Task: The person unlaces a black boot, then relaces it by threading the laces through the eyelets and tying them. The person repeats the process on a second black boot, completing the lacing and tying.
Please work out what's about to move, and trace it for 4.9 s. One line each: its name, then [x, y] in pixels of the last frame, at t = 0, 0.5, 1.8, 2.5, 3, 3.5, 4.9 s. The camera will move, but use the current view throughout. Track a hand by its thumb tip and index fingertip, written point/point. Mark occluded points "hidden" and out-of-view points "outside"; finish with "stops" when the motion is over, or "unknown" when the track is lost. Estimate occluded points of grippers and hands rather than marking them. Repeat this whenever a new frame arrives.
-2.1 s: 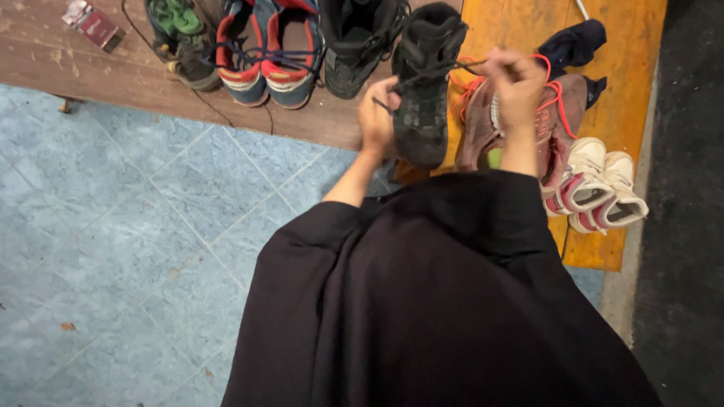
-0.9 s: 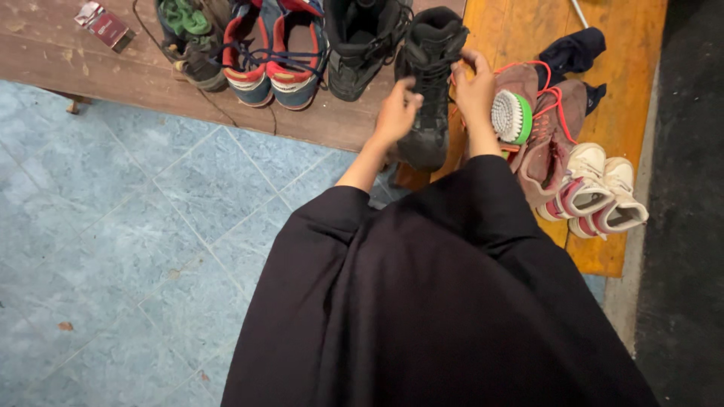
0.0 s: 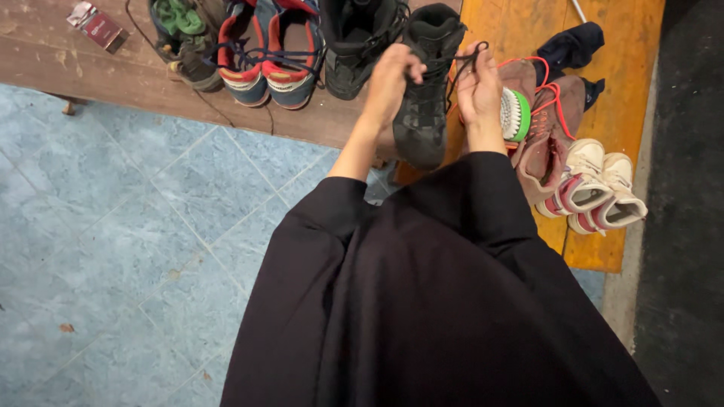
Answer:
black lace-up boot: [427, 87] [427, 91] [422, 102] [426, 89] [427, 92] [425, 95] [423, 98]
left hand: [404, 50]/[415, 60] [444, 59]/[438, 54] [434, 84]/[428, 76] [433, 93]/[433, 91] [433, 95]/[432, 94] [422, 105]/[412, 104] [411, 92]/[405, 93]
right hand: [485, 54]/[481, 50] [453, 70]/[455, 66] [445, 90]/[446, 86] [445, 67]/[445, 69] [446, 81]/[445, 81] [458, 85]/[453, 87] [462, 104]/[459, 108]

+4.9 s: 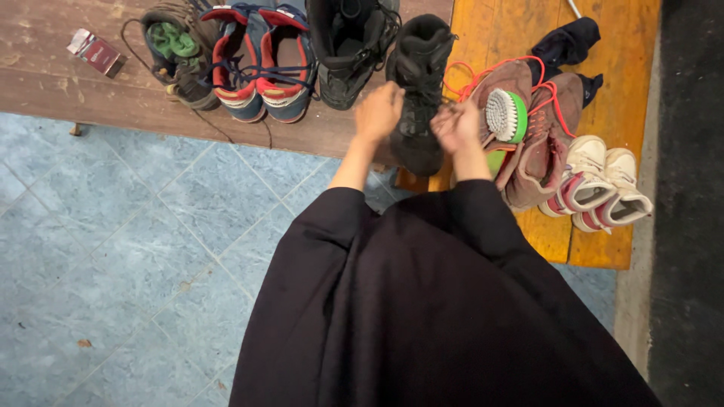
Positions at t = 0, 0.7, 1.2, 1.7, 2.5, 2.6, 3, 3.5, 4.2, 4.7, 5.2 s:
black lace-up boot: [419, 95] [420, 93] [454, 60] [471, 85] [438, 55] [441, 56] [491, 36] [444, 69] [445, 86] [484, 113] [580, 157]
pair of pink sneakers with orange laces: [525, 133] [525, 133] [525, 133] [525, 133] [525, 133] [525, 133] [525, 133] [525, 133] [528, 152] [511, 109] [547, 78]
green and white scrub brush: [506, 116] [506, 116] [506, 116] [506, 116] [506, 116] [506, 116] [506, 116] [506, 116] [501, 129] [507, 88] [511, 51]
left hand: [406, 90]/[399, 91] [407, 133]/[404, 143] [367, 98]/[368, 94] [372, 68]/[394, 61] [421, 99]/[409, 88] [418, 96]/[412, 91] [396, 60]/[384, 56] [415, 112]/[413, 105] [423, 110]/[417, 97] [453, 133]/[449, 117] [530, 187]/[513, 169]
right hand: [458, 97]/[456, 102] [429, 60]/[433, 37] [525, 15]/[549, 4] [538, 97]/[538, 99] [467, 53]/[467, 61] [476, 50]/[479, 59] [583, 11]/[586, 5] [562, 59]/[575, 49] [499, 176]/[526, 161] [490, 95]/[499, 79] [669, 163]/[648, 143]

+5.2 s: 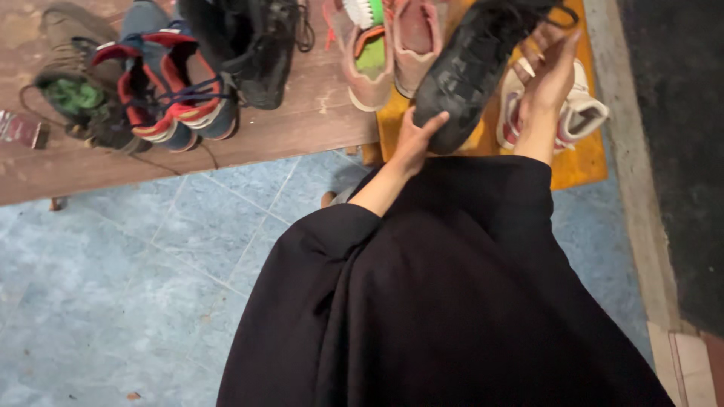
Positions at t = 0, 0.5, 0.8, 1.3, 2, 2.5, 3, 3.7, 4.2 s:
black lace-up boot: [475, 68] [504, 44] [518, 30] outside outside outside [523, 44] [524, 41] [533, 42]
left hand: [444, 115]/[430, 103] [481, 114]/[466, 101] [481, 90]/[469, 79] [471, 19]/[472, 12] [456, 10]/[459, 3] outside outside [544, 26]/[547, 20] [541, 25]/[548, 19]
right hand: [569, 44]/[547, 31] [522, 34]/[539, 6] [520, 38]/[520, 35] outside outside outside outside outside outside

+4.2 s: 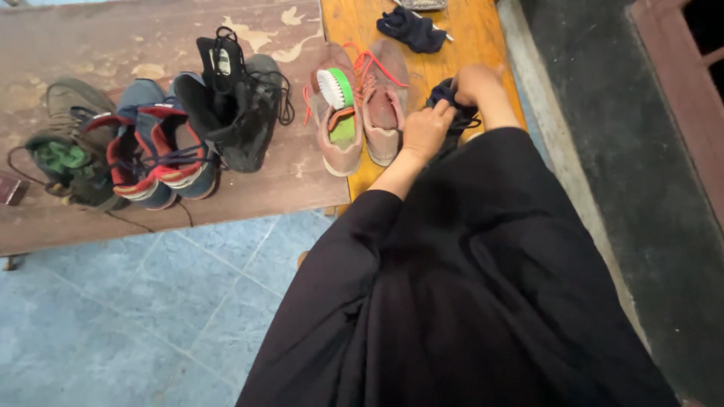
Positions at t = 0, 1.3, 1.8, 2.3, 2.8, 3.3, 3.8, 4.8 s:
black lace-up boot: [452, 127] [371, 126] stops
black lace-up boot: [233, 109] [233, 109] [233, 109] [243, 150] [227, 150] [199, 174] [172, 166] outside
long black shoelace: hidden hidden hidden hidden hidden hidden [177, 124] [133, 160]
left hand: [444, 118]/[449, 113] [251, 139]/[240, 128] [166, 157]/[157, 154] [174, 142]/[160, 134] [190, 172]/[175, 162] [161, 148]/[168, 131] [131, 113]/[120, 100] [104, 156]/[113, 156]
right hand: [459, 94]/[456, 83] [289, 133]/[288, 122] [178, 119]/[199, 119] [226, 154]/[225, 149] [175, 120]/[178, 103] [205, 158]/[189, 135] [198, 146]/[207, 134] [287, 57]/[279, 64]

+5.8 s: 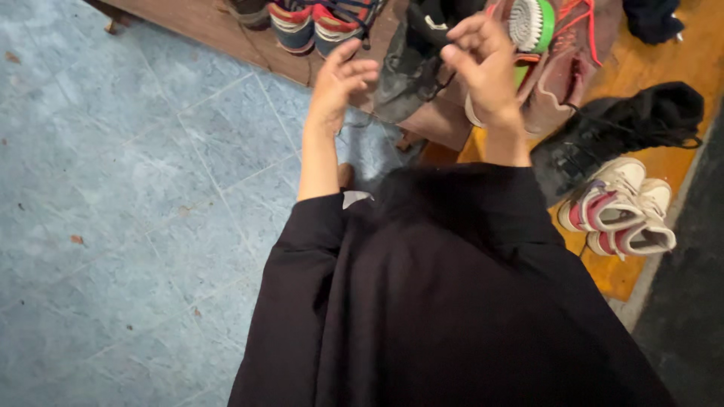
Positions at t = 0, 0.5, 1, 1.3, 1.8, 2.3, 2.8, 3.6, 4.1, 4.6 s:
long black shoelace: [436, 74] [493, 64] [490, 49] [488, 64] [417, 92] [436, 109] [392, 76] [467, 112] [446, 128] [437, 83]
left hand: [363, 78]/[355, 37] [445, 88]/[449, 69] [375, 12]/outside [344, 23]/[360, 29] [382, 36]/[393, 51] [279, 41]/[288, 49] [356, 47]/[328, 47] [429, 114]/[420, 128] [402, 125]/[395, 137] [427, 83]/[429, 72]
right hand: [444, 56]/[452, 39] [560, 39]/[567, 18] [578, 58]/[576, 60] [672, 70]/[689, 67] [448, 106]/[442, 106] [603, 68]/[596, 74] [708, 112]/[692, 108] [591, 108]/[606, 84] [690, 112]/[683, 99] [517, 80]/[513, 78]

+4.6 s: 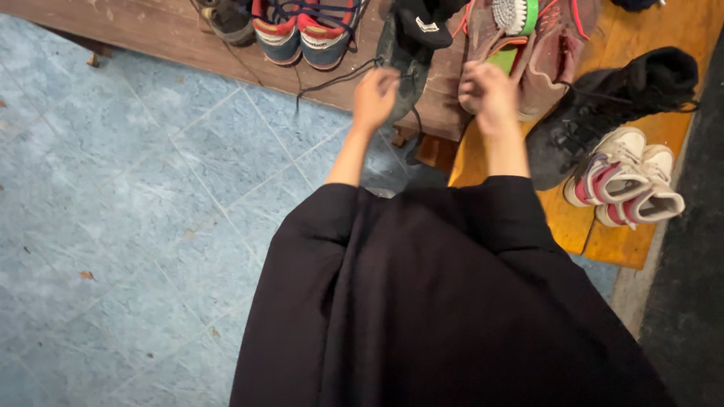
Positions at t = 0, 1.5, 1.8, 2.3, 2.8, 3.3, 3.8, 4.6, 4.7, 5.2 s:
black lace-up boot: [412, 51] outside [361, 3] [377, 38] [367, 40] [368, 24] [367, 18] stops
long black shoelace: [402, 81] hidden [278, 83] [347, 86] [368, 67] [355, 53] stops
left hand: [391, 82]/[391, 72] outside outside [357, 62]/[354, 52] [353, 53]/[352, 52] [354, 48]/[357, 39] stops
right hand: [480, 69]/[475, 68] [379, 7]/outside [406, 15]/[402, 11] [409, 84]/[407, 83] [395, 53]/[394, 54] [363, 55]/[364, 55] [363, 56]/[368, 61] [362, 54]/[367, 57] [361, 58]/[364, 56] [363, 54]/[365, 50]

